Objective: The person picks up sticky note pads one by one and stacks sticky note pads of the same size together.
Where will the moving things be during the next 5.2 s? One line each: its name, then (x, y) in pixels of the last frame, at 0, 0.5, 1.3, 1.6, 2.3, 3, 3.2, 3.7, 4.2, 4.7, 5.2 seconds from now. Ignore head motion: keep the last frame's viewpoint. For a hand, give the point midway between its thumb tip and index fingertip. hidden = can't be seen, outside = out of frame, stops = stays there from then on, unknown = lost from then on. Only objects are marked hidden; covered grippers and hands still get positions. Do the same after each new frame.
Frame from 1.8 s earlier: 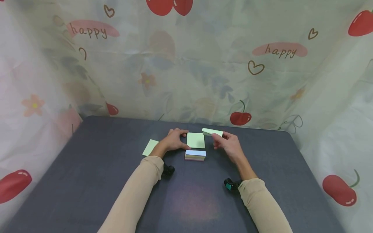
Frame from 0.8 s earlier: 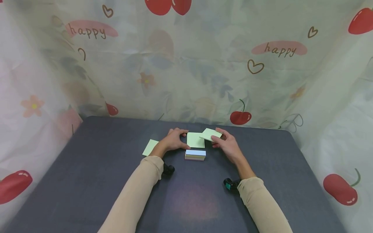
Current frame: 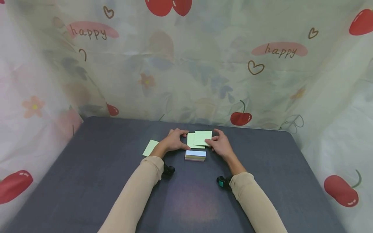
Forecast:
light green square sticky note pad: (203, 138) (201, 139) (196, 140) stops
left hand: (190, 139) (190, 139) (190, 139) (190, 139) (189, 139) (181, 138) (175, 139) (160, 145) (156, 146) stops
right hand: (209, 134) (207, 139) (204, 140) stops

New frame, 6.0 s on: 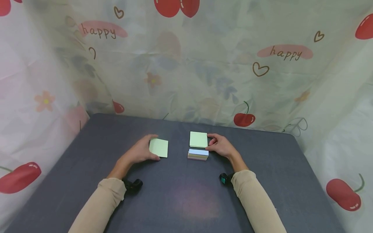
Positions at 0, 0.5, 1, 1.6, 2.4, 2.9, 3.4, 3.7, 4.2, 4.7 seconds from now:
light green square sticky note pad: (159, 148) (160, 145) (166, 138) (175, 132) (183, 126) (192, 130) (198, 135) (199, 136) stops
left hand: (160, 145) (162, 141) (164, 132) (172, 126) (180, 126) (189, 128) (195, 132) (196, 134) (195, 136) (193, 136)

